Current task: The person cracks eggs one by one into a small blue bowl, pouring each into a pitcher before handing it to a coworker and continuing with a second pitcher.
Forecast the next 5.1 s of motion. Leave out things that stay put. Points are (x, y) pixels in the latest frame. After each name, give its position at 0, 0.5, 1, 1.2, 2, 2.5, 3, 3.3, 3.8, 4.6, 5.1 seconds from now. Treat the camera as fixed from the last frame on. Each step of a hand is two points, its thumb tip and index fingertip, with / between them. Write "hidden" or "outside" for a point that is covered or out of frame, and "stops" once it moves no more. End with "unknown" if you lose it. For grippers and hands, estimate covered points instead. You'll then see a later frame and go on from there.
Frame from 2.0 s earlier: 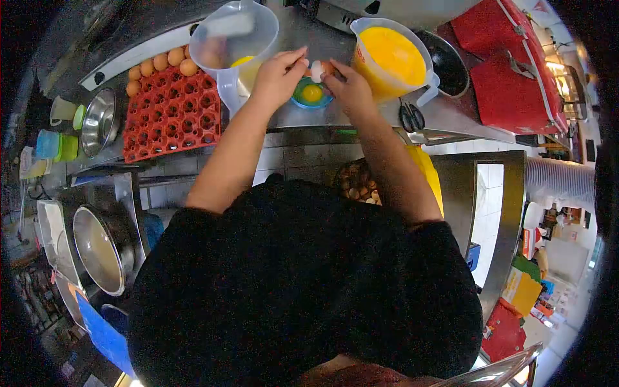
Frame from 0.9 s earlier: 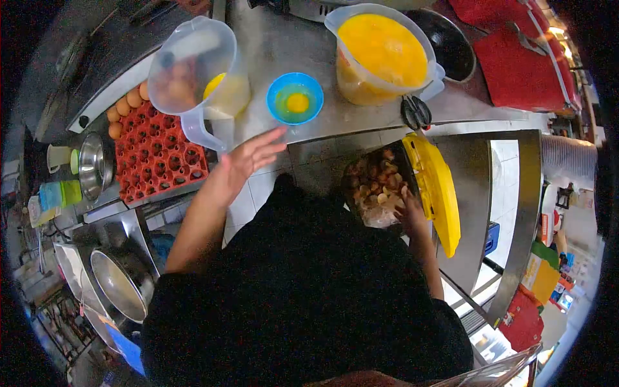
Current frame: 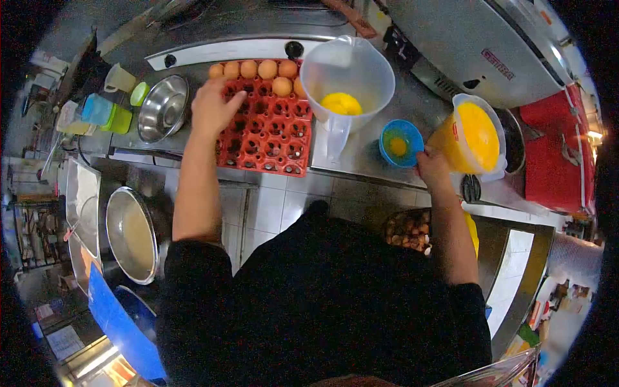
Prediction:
small blue bowl: (400, 143) (428, 111) (368, 53) (353, 43) (416, 146) (412, 164) stops
brown egg: (301, 87) (301, 87) (301, 87) (301, 87) (271, 76) (403, 179) (443, 219) (448, 214) (470, 209) (458, 191) (420, 159)
left hand: (242, 93)/(227, 78) (287, 97)/(274, 72) (302, 97)/(294, 68) (301, 97)/(295, 70) (285, 90)/(266, 65) (405, 194)/(412, 165) (440, 196)/(436, 225) (425, 211)/(421, 221) (424, 247)/(428, 232) (392, 177)/(394, 164) (415, 172)/(423, 146)
right hand: (418, 155)/(417, 157) (455, 121)/(451, 124) (399, 54)/(396, 30) (381, 58)/(363, 29) (432, 159)/(429, 162) (429, 186)/(441, 167) (436, 233)/(456, 209) (459, 217)/(449, 206) (466, 212)/(478, 207) (466, 193)/(458, 188) (434, 151)/(421, 156)

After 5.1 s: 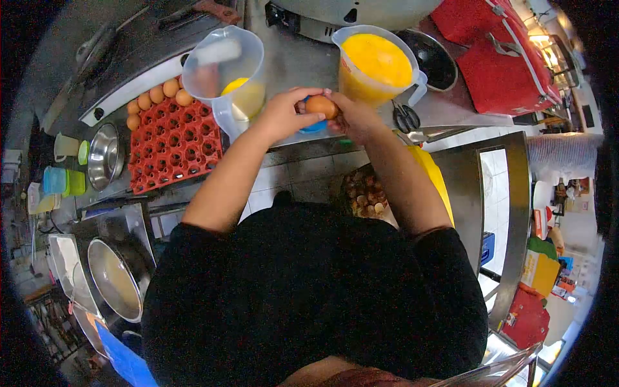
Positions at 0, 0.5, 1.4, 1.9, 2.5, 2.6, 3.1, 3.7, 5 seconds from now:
brown egg: (321, 106) (301, 103) (304, 101) (304, 101) (307, 101) (306, 101) (304, 99) (305, 82) hidden
left hand: (317, 119)/(318, 92) (301, 109)/(295, 92) (306, 108)/(302, 92) (306, 108)/(303, 92) (305, 111)/(306, 91) (305, 111)/(306, 91) (300, 109)/(302, 88) (303, 94)/(302, 69) (137, 119)/(124, 113)
right hand: (330, 92)/(323, 104) (305, 110)/(305, 93) (306, 109)/(306, 95) (307, 110)/(308, 95) (311, 111)/(311, 93) (311, 112)/(311, 93) (319, 113)/(315, 94) (317, 95)/(315, 77) (327, 111)/(330, 112)

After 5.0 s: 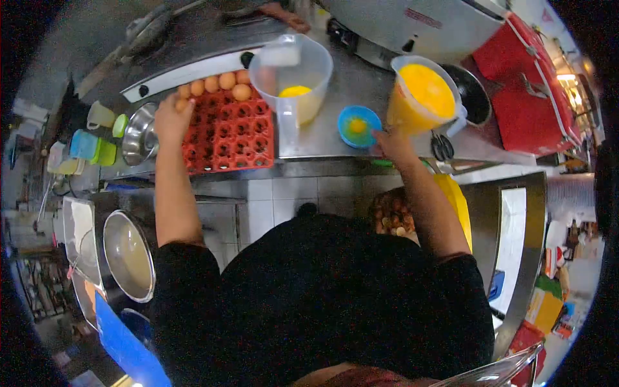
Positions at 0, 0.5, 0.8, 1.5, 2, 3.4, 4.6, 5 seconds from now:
small blue bowl: (359, 127) (359, 123) (358, 85) (278, 40) (290, 40) (363, 124) stops
brown egg: (181, 104) (181, 102) (183, 103) (180, 103) (164, 99) (405, 160) (427, 155) (417, 146)
left hand: (193, 101)/(179, 93) (189, 104)/(175, 97) (189, 109)/(173, 105) (182, 105)/(171, 107) (162, 97)/(160, 99) (398, 160)/(398, 155) (350, 148)/(350, 133) (361, 144)/(362, 126)
right hand: (376, 131)/(377, 131) (382, 128)/(381, 134) (389, 84)/(388, 94) (306, 38)/(297, 14) (314, 34)/(316, 22) (403, 168)/(405, 154) (422, 158)/(437, 148) (428, 145)/(420, 142)

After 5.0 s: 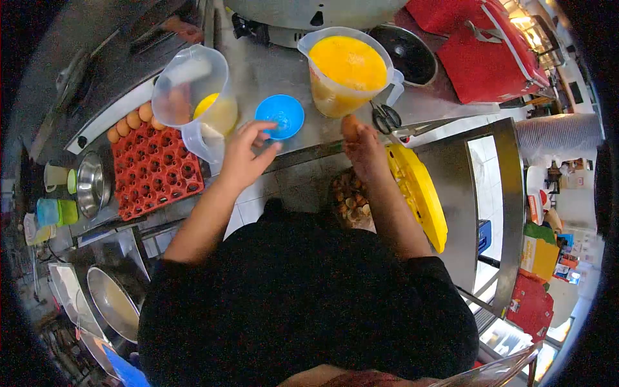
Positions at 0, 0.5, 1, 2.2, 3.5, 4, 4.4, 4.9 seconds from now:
small blue bowl: (280, 117) (280, 117) (280, 117) (280, 117) (282, 116) (277, 103) (227, 60) (174, 68)
brown egg: (351, 127) (284, 104) (272, 109) (283, 98) hidden hidden hidden hidden
brown egg: (113, 135) (113, 135) (113, 135) (113, 135) (113, 135) (113, 133) (108, 132) (96, 136)
left hand: (278, 146)/(274, 127) (282, 113)/(280, 93) (271, 117)/(269, 101) (285, 106)/(279, 86) (113, 150)/(101, 149) (118, 134)/(113, 129) (111, 131)/(102, 132) (93, 139)/(96, 136)
right hand: (361, 124)/(353, 121) (290, 90)/(285, 103) (273, 115)/(274, 105) (296, 100)/(288, 95) (294, 117)/(301, 121) (298, 102)/(302, 106) (254, 41)/(271, 44) (195, 58)/(181, 36)

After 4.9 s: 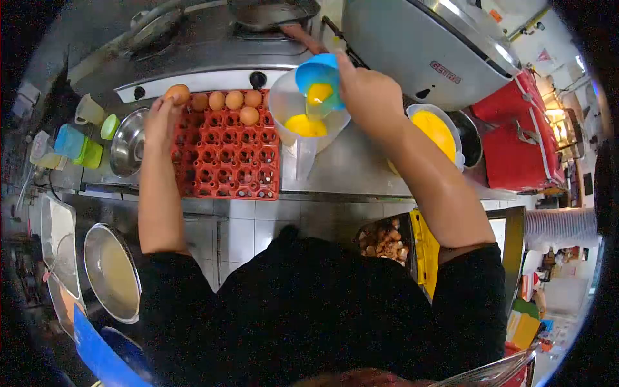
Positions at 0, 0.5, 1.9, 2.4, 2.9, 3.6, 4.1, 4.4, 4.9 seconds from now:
small blue bowl: (321, 81) (353, 82) (360, 163) stops
brown egg: (177, 95) (199, 109) (420, 205) (419, 196) (405, 182) (368, 155) (367, 158) stops
left hand: (174, 96)/(174, 95) (186, 111)/(199, 107) (380, 198)/(378, 201) (362, 184)/(362, 181) (394, 181)/(397, 156) (364, 161)/(361, 147) (366, 166)/(362, 150) stops
right hand: (348, 86)/(343, 59) (380, 95)/(376, 83) (410, 211)/(425, 201) (414, 198)/(424, 194) (417, 171)/(396, 177) (370, 161)/(370, 149) (370, 170)/(369, 154) (368, 167)/(369, 152) (367, 172)/(365, 155)

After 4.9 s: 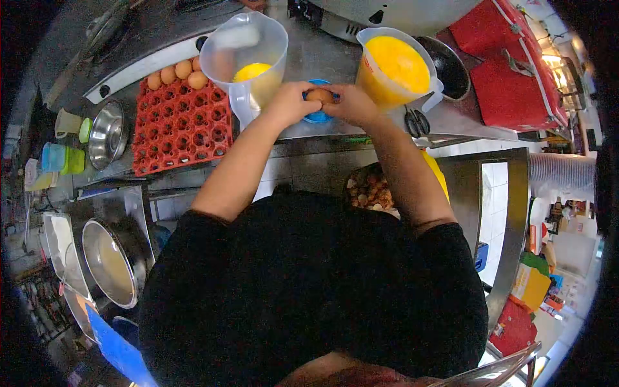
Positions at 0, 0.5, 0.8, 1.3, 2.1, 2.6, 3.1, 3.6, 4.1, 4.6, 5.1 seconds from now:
small blue bowl: (317, 105) (317, 105) (317, 105) (317, 105) (317, 105) (317, 105) (317, 105) (317, 105) (316, 101) (318, 48) (235, 33)
brown egg: (319, 97) (319, 95) (319, 94) (323, 78) (391, 146) hidden hidden hidden hidden hidden hidden
brown egg: (197, 80) (197, 80) (197, 80) (197, 80) (197, 80) (197, 80) (197, 76) (189, 73) (173, 106) (168, 127) (165, 139)
left hand: (318, 105)/(315, 91) (317, 104)/(315, 88) (315, 105)/(315, 86) (313, 87)/(312, 64) (381, 147)/(386, 111) (156, 67)/(153, 55) (201, 79)/(186, 71) (199, 73)/(176, 65) (172, 107)/(160, 95) (166, 130)/(154, 111) (165, 145)/(151, 123)
right hand: (321, 110)/(318, 92) (326, 108)/(320, 87) (331, 105)/(325, 82) (336, 91)/(337, 68) (405, 143)/(392, 137) (400, 185)/(396, 180) (369, 158)/(367, 151) (372, 145)/(371, 137) (331, 107)/(336, 112) (346, 46)/(351, 49) (259, 22)/(256, 8)

